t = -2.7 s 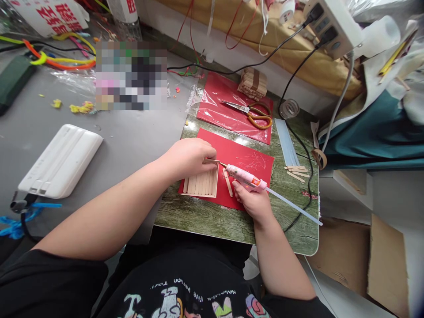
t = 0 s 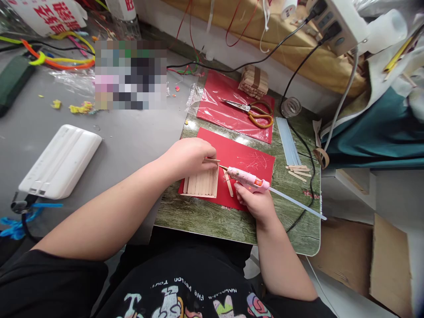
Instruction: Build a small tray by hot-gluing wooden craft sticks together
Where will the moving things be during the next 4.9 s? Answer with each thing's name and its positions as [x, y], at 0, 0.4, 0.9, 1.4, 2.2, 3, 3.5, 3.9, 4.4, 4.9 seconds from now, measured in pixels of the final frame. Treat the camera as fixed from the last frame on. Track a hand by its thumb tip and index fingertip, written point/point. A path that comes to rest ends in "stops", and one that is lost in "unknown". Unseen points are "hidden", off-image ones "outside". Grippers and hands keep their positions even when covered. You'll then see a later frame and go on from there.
right hand: [234, 184]/[232, 175] [234, 184]/[231, 174] [236, 185]/[233, 173] [235, 184]/[231, 173] [236, 187]/[234, 185] [237, 188]/[234, 187] [237, 190]/[234, 187] [237, 190]/[234, 191] [237, 191]/[234, 191] [238, 193]/[231, 183]

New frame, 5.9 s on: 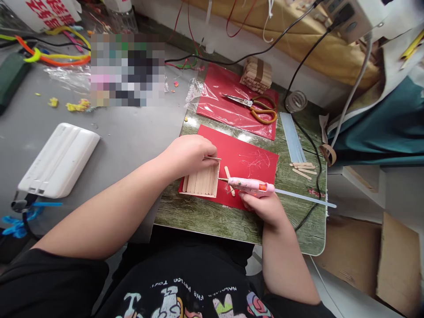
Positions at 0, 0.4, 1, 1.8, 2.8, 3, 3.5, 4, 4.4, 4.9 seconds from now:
pink hot glue gun: [254, 185] [254, 187] [253, 188] [253, 190] [253, 193] [253, 193] [253, 191] [252, 192] stops
right hand: [238, 193]/[231, 182] [238, 194]/[231, 184] [239, 196]/[230, 186] [240, 198]/[230, 190] [243, 203]/[230, 194] [243, 203]/[230, 194] [241, 200]/[231, 192] [242, 202]/[230, 194] stops

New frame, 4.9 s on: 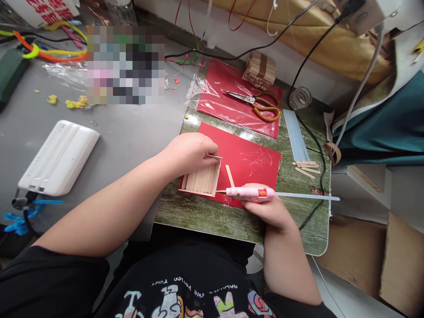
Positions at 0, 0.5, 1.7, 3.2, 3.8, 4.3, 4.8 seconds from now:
pink hot glue gun: [253, 193] [253, 194] [254, 194] [258, 190] [284, 167] [280, 170] [277, 172]
right hand: [241, 202]/[231, 194] [241, 202]/[231, 194] [242, 203]/[231, 195] [247, 202]/[237, 191] [276, 170]/[274, 174] unknown

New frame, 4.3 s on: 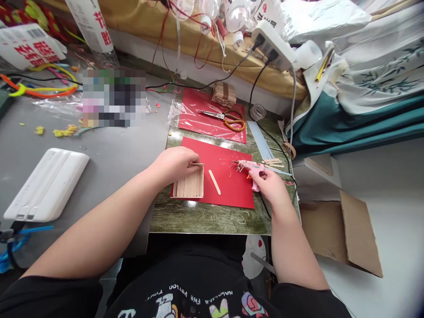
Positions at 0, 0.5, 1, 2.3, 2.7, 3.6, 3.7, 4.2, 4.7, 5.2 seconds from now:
small craft stick tray: [189, 182] [189, 181] [191, 180] [197, 178] stops
wooden craft stick: [215, 182] [216, 181] [234, 189] [210, 165] [207, 165] stops

